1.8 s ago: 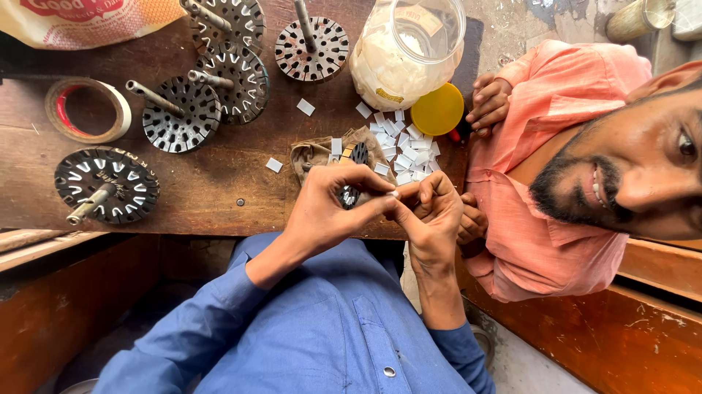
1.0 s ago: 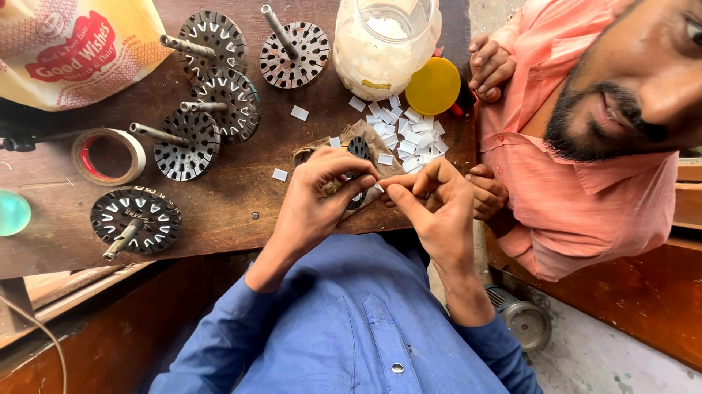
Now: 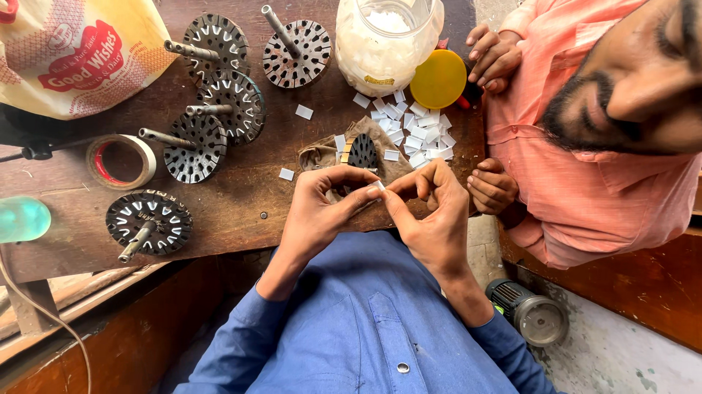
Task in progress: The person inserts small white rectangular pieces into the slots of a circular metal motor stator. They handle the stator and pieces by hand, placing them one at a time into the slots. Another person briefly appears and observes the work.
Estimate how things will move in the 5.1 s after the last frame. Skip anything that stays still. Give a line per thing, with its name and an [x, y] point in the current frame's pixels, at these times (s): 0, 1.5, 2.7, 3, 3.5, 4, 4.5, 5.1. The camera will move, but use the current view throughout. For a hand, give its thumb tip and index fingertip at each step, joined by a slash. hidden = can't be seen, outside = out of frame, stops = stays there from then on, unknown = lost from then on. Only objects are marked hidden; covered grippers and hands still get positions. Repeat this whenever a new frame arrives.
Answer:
slotted metal stator with yellowish rim: [360, 158] [360, 158] [360, 158] [360, 158] [360, 158] [368, 167] [372, 176] [373, 177]
small white rectangular piece: [381, 186] [369, 188] [375, 196] [380, 193] [375, 175] [364, 180] [368, 182] [373, 184]
left hand: [378, 189]/[379, 179] [370, 168]/[376, 171] [369, 194]/[368, 190] [377, 209]/[376, 196] [357, 184]/[349, 163] [363, 193]/[356, 165] [364, 207]/[357, 178] [370, 203]/[360, 174]
right hand: [387, 191]/[419, 196] [385, 185]/[403, 181] [390, 205]/[381, 197] [389, 198]/[387, 193] [380, 179]/[379, 173] [368, 183]/[370, 177] [372, 196]/[370, 192] [381, 189]/[382, 180]

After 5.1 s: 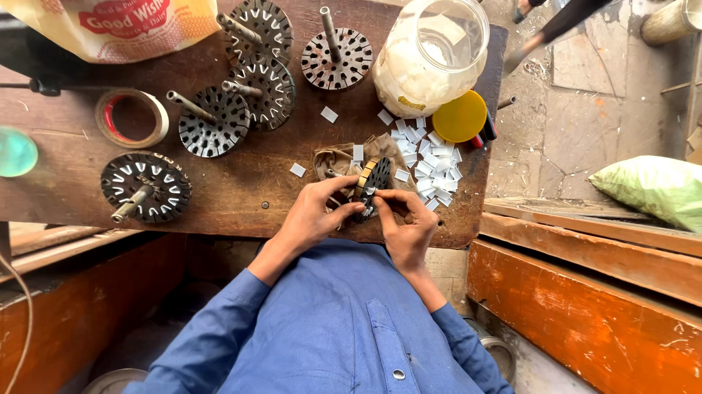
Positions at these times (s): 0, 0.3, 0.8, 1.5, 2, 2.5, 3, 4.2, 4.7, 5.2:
slotted metal stator with yellowish rim: [372, 184] [373, 183] [378, 190] [385, 190] [377, 188] [367, 187] [366, 185] [371, 190] [370, 178] [360, 182]
small white rectangular piece: [401, 175] [401, 175] hidden hidden hidden [397, 176] [390, 214] [381, 179] [374, 177] hidden
left hand: [363, 209]/[358, 178] [362, 208]/[360, 176] [388, 218]/[377, 180] [390, 216]/[381, 179] [380, 210]/[366, 163] [365, 192]/[354, 151] [376, 195]/[371, 203] [366, 195]/[358, 158] [379, 219]/[368, 171] [361, 223]/[363, 177]
right hand: [376, 198]/[379, 189] [374, 198]/[376, 193] [398, 217]/[411, 191] [390, 235]/[414, 195] [409, 187]/[417, 170] [397, 184]/[399, 168] [397, 223]/[396, 218] [385, 184]/[384, 182] [377, 180]/[379, 174] [364, 187]/[365, 182]

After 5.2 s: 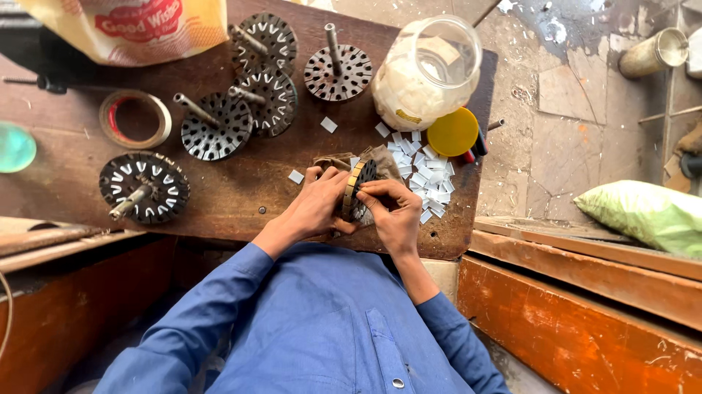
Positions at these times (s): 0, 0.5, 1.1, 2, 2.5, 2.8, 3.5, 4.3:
slotted metal stator with yellowish rim: [356, 189] [353, 191] [352, 191] [350, 189] [348, 188] [345, 187] [351, 194] [376, 193]
left hand: [355, 230]/[359, 185] [350, 235]/[354, 186] [357, 236]/[355, 182] [352, 232]/[353, 183] [347, 213]/[338, 177] [340, 207]/[341, 186] [335, 195]/[342, 193] [375, 204]/[379, 191]
right hand: [361, 194]/[363, 189] [355, 199]/[358, 192] [355, 191]/[358, 191] [353, 196]/[347, 191] [362, 192]/[365, 184] [347, 198]/[350, 194] [352, 197]/[357, 192] [396, 209]/[405, 195]

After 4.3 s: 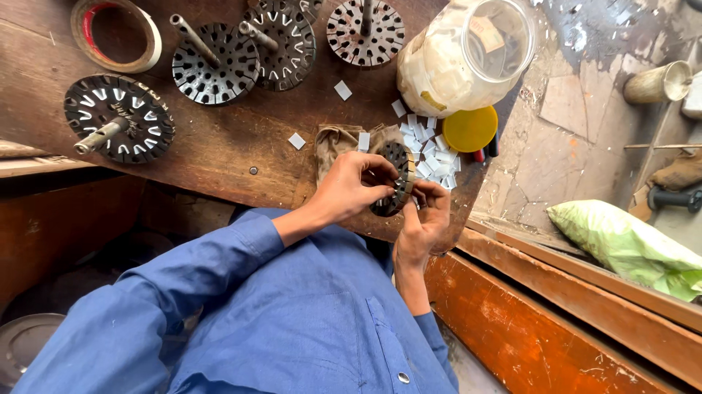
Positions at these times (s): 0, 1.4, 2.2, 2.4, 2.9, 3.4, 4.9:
slotted metal stator with yellowish rim: [393, 178] [383, 165] [383, 165] [383, 165] [383, 165] [376, 163] [373, 167]
small white rectangular piece: hidden hidden [400, 186] [385, 197] [400, 199] [394, 172] hidden
left hand: [390, 190]/[396, 177] [290, 244]/[313, 183] [391, 187]/[396, 178] [375, 192]/[377, 191] [392, 205]/[390, 176] [376, 202]/[379, 136] [371, 204]/[378, 134]
right hand: [407, 197]/[421, 185] [375, 139]/[374, 132] [407, 190]/[415, 177] [400, 215]/[391, 201] [407, 208]/[406, 202] [396, 177]/[397, 174] [377, 179]/[376, 173]

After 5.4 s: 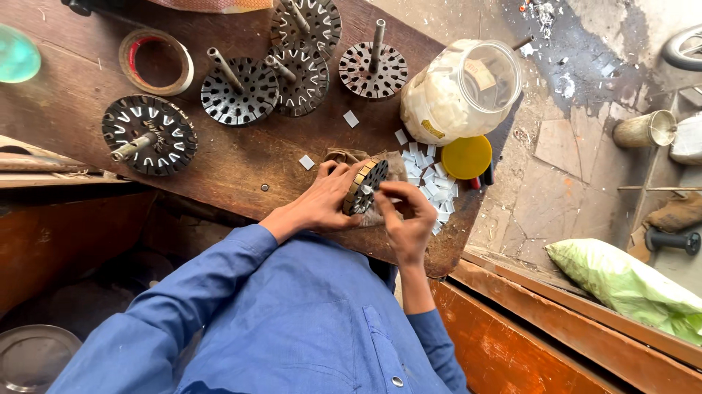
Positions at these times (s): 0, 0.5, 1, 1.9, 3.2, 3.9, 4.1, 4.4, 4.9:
slotted metal stator with yellowish rim: [365, 186] [374, 193] [400, 194] [389, 199] [395, 194] [381, 190] [381, 190] [381, 190] [378, 199]
small white rectangular piece: hidden hidden hidden hidden hidden hidden hidden [408, 211] [408, 236]
left hand: [360, 221]/[368, 159] [376, 232]/[379, 174] [383, 218]/[391, 165] [374, 238]/[384, 176] [364, 204]/[381, 189] [300, 220]/[326, 181] [318, 252]/[341, 204] [371, 217]/[375, 213] [375, 229]/[371, 201]
right hand: [374, 197]/[379, 186] [382, 200]/[389, 191] [390, 218]/[420, 200] [384, 213]/[402, 198] [375, 207]/[399, 191] [424, 186]/[430, 174] [429, 182]/[436, 175] [419, 218]/[419, 215] [412, 240]/[417, 236]

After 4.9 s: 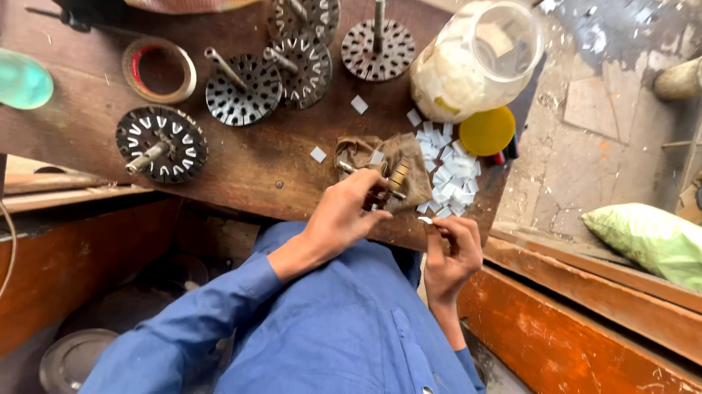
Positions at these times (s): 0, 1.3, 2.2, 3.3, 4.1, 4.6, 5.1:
slotted metal stator with yellowish rim: [389, 184] [380, 179] [381, 167] [381, 167] [376, 177] stops
small white rectangular piece: [424, 220] [389, 204] [404, 184] [389, 211] [382, 167] hidden hidden
left hand: [388, 216]/[382, 186] [376, 144]/[372, 140] [396, 188]/[399, 182] [383, 205]/[386, 206] [354, 168]/[366, 155] [360, 179]/[371, 169] [355, 182]/[368, 167]
right hand: [429, 224]/[433, 219] [393, 211]/[396, 206] [409, 192]/[414, 180] [397, 220]/[397, 212] [385, 167]/[389, 168] [387, 176]/[389, 172] [378, 178]/[392, 160]

